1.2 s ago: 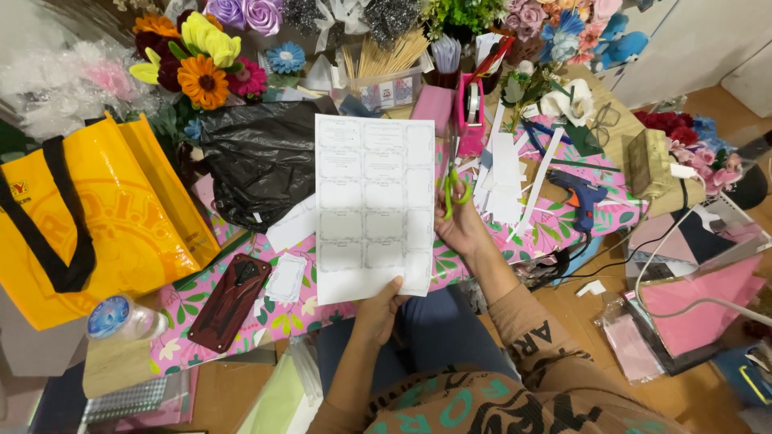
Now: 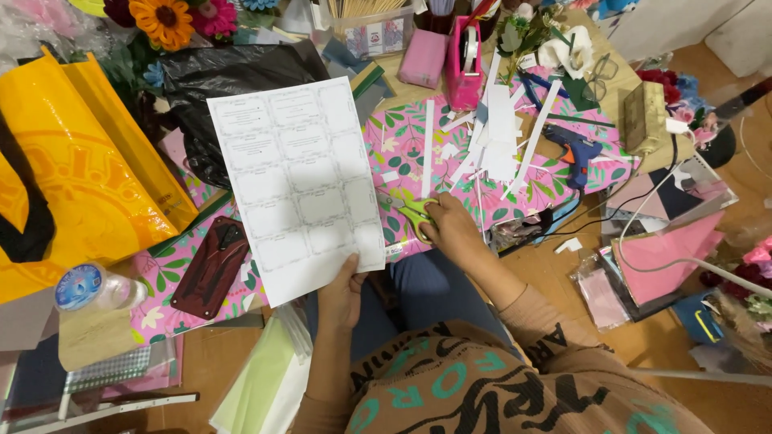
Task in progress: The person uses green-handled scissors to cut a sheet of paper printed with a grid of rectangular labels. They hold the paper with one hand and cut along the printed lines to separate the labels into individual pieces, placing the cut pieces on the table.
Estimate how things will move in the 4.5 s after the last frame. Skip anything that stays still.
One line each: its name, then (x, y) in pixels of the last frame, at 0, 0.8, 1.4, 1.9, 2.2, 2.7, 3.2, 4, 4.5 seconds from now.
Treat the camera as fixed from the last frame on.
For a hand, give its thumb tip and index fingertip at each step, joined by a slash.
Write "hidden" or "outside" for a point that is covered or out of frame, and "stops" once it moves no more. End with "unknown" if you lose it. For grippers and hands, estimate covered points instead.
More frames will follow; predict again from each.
white printed label sheet: (302, 187) (323, 158) (350, 161) (367, 155) (368, 158) (375, 161) (407, 161) (386, 194) (378, 203)
green-handled scissors: (399, 205) (588, 4) (479, 99) outside (502, 93) (508, 120) (541, 104) (514, 180) (477, 200)
thin white paper strip: (428, 147) (548, 77) (542, 40) (537, 11) (522, 33) hidden hidden hidden hidden
left hand: (354, 252)/(348, 236) (372, 241)/(358, 215) (392, 234)/(379, 215) (406, 227)/(392, 208) (404, 228)/(388, 207) (406, 236)/(392, 219) (401, 242)/(393, 239) (325, 275)/(383, 241) (438, 229)/(422, 209)
right hand: (423, 227)/(426, 212) (612, 15)/(627, 16) (497, 118)/(502, 110) outside (518, 114)/(534, 110) (513, 151)/(517, 147) (518, 139)/(502, 133) (476, 204)/(478, 212) (459, 235)/(462, 233)

